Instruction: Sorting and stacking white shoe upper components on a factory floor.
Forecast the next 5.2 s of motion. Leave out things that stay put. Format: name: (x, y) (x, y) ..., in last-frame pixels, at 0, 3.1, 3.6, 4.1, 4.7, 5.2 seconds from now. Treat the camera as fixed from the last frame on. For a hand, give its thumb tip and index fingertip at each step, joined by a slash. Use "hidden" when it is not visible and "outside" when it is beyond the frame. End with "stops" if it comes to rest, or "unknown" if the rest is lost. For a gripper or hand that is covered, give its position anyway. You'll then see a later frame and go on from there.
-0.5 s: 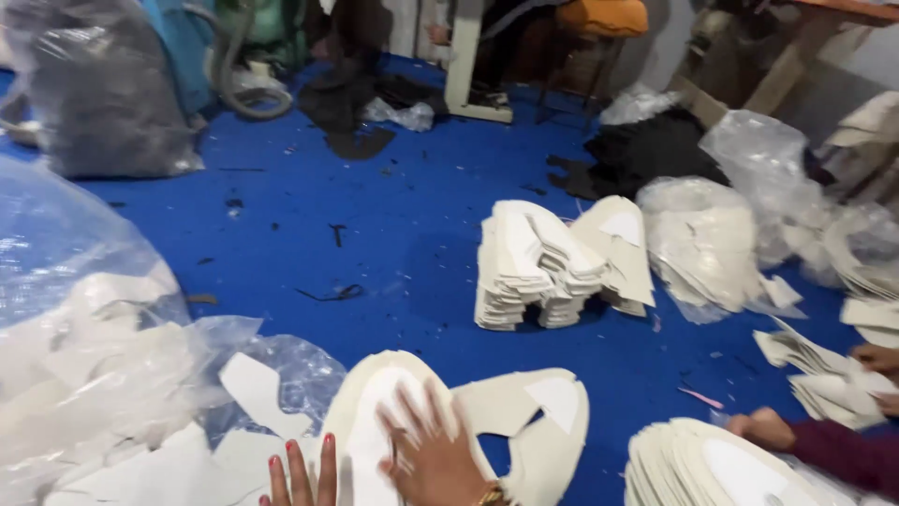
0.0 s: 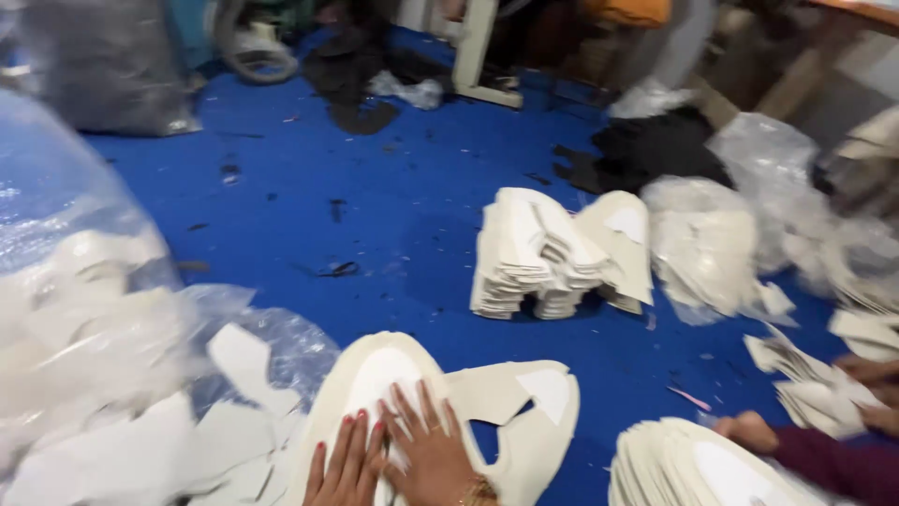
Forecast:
cream shoe upper with white toe patch: (531, 415) (531, 415) (620, 395) (392, 450) (377, 458) (387, 443)
left hand: (375, 463)/(374, 419) (233, 441)/(239, 419) (216, 466)/(216, 430) (298, 477)/(302, 427) (307, 463)/(297, 434) (254, 367)/(230, 353)

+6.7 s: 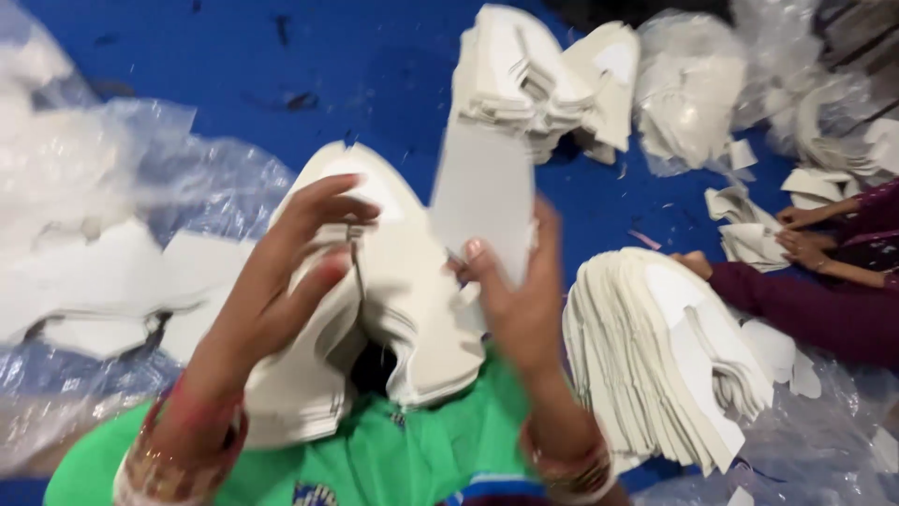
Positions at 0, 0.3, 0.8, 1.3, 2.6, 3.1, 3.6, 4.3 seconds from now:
white curved side panel: (482, 204) (439, 280) (391, 269) (382, 265) (405, 285) (417, 277) (416, 273) (432, 288)
left hand: (355, 259)/(355, 184) (383, 242)/(389, 216) (347, 231)/(369, 218) (346, 230)/(365, 218) (385, 295)/(366, 237) (399, 278)/(387, 217) (397, 277)/(387, 217) (350, 253)/(346, 204)
right hand: (471, 243)/(485, 205) (459, 262)/(451, 250) (427, 278)/(437, 261) (418, 276)/(432, 258) (448, 353)/(439, 339) (446, 354)/(440, 340) (439, 359)/(459, 353) (402, 261)/(407, 203)

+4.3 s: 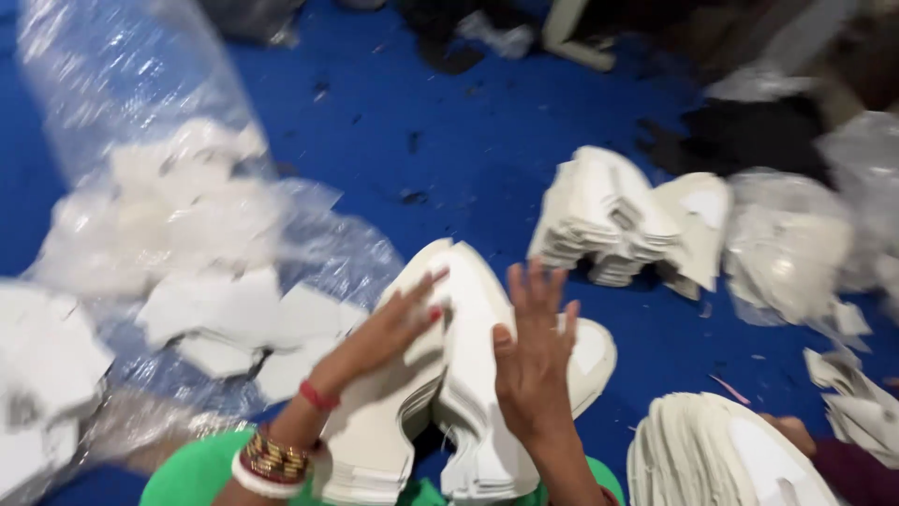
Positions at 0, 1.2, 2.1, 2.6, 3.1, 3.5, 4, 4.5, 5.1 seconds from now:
bunch of white side panels: (218, 309) (218, 309) (264, 296) (278, 307) (290, 211) (278, 248) (234, 223) (211, 215) (268, 261)
left hand: (436, 317)/(441, 274) (243, 313)/(199, 314) (284, 290)/(260, 272) (231, 299)/(200, 267) (320, 249)/(326, 224) (330, 308)/(322, 256) (284, 274)/(287, 221) (293, 268)/(287, 202) (282, 283)/(289, 277)
right hand: (481, 335)/(495, 284) (454, 348)/(475, 306) (495, 342)/(490, 312) (321, 344)/(316, 239) (347, 316)/(382, 201) (361, 282)/(358, 250) (324, 272)/(316, 222) (305, 346)/(303, 212) (328, 186)/(313, 199)

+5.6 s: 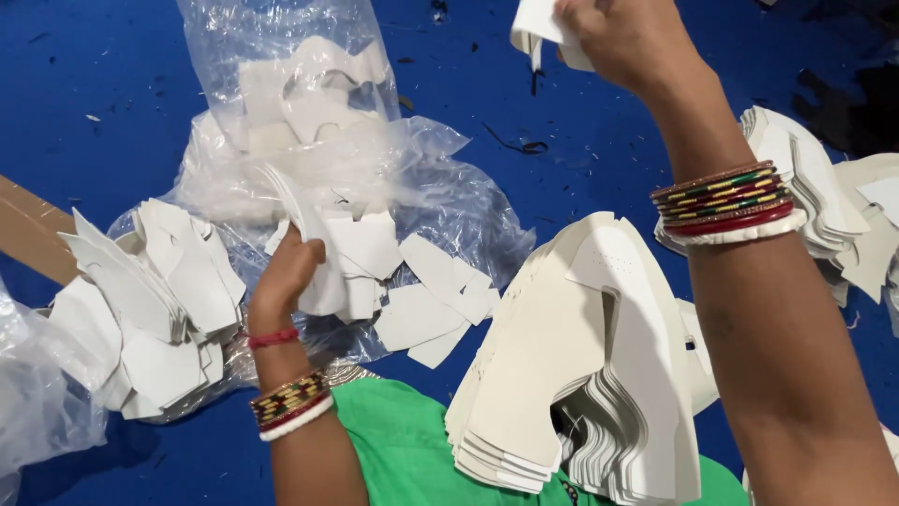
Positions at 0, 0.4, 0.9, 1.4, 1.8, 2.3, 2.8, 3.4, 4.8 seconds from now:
bunch of white side panels: (309, 239) (349, 261) stops
white curved side panel: (541, 28) (476, 106) (380, 186) (156, 183) (369, 169) (534, 236) (505, 330) (527, 350) (522, 343)
white curved side panel: hidden hidden (424, 196) (482, 139) (439, 279) stops
left hand: (322, 251)/(316, 217) (360, 235)/(288, 190) (354, 187)/(359, 165) (154, 190)/(129, 175) (349, 184)/(372, 133) (510, 275)/(487, 181) (523, 299)/(535, 255) (548, 328)/(559, 298) (545, 330)/(556, 298)
right hand: (568, 7)/(574, 1) (477, 107)/(474, 63) (442, 200)/(404, 108) (516, 149)/(488, 121) (454, 209)/(442, 197) (579, 261)/(601, 200) (635, 285)/(629, 250) (592, 299)/(596, 259) (600, 301)/(596, 254)

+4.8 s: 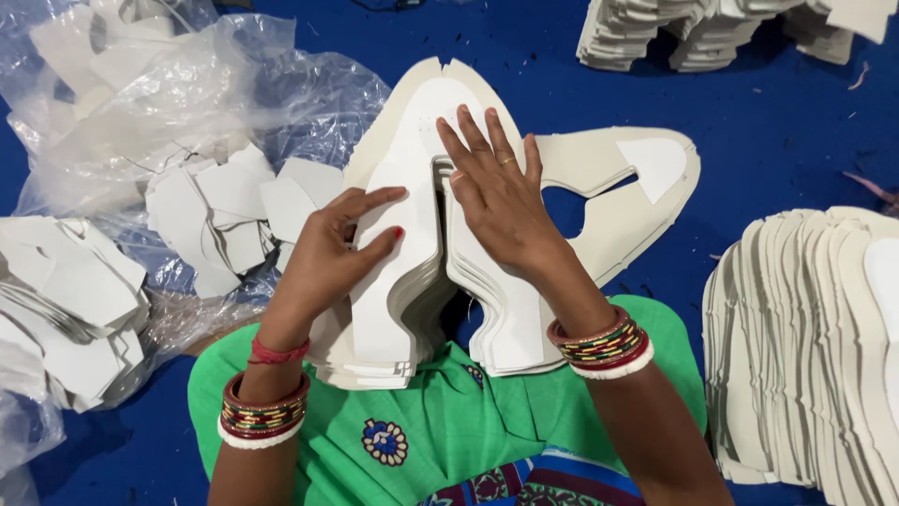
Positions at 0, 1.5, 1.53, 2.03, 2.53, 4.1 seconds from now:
white curved side panel: (396, 253) (288, 333) (283, 341) (293, 336) (350, 287) (350, 287)
left hand: (400, 234)/(406, 193) (362, 353)/(368, 320) (357, 357)/(362, 324) (348, 343)/(355, 325) (353, 325)/(314, 301) (403, 212)/(374, 170)
right hand: (460, 177)/(444, 120) (398, 247)/(405, 178) (398, 247)/(404, 178) (395, 245)/(402, 177) (415, 216)/(421, 149) (619, 256)/(644, 246)

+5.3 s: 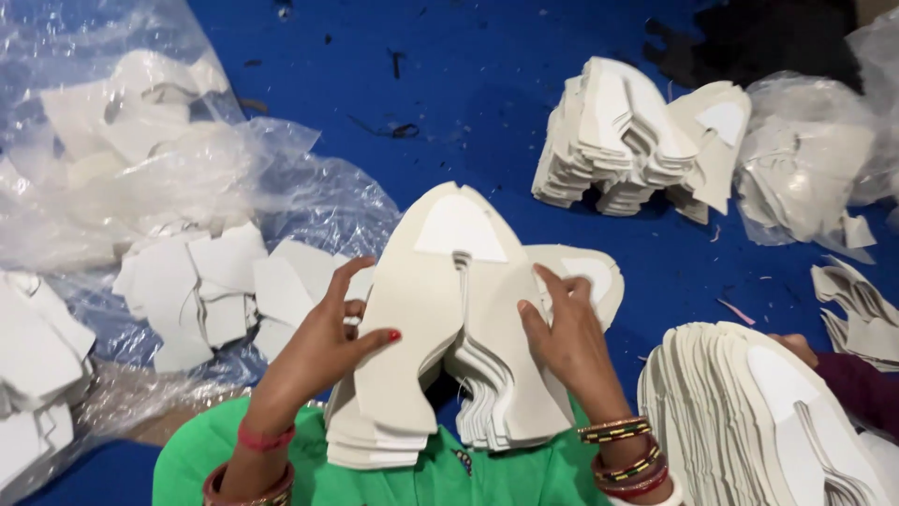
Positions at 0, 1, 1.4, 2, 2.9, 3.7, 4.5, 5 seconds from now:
white curved side panel: (295, 281) (295, 281) (322, 300) hidden (376, 392) (553, 304) (465, 339) (233, 236)
white curved side panel: hidden hidden hidden (315, 250) (404, 169) (575, 169) (526, 192) (683, 214)
white curved side panel: hidden hidden hidden hidden (316, 361) (316, 258) (288, 264) (288, 264)
left hand: (397, 338)/(368, 263) (284, 271)/(276, 249) (290, 277)/(284, 259) (263, 264)/(274, 239) (318, 369)/(318, 302) (321, 256)/(293, 226) (362, 319)/(372, 299) (246, 224)/(239, 190)
right hand: (524, 303)/(539, 265) (416, 260)/(414, 218) (479, 224)/(449, 213) (314, 343)/(310, 252) (413, 212)/(370, 220) (557, 219)/(535, 221) (521, 241)/(494, 228) (684, 227)/(676, 212)

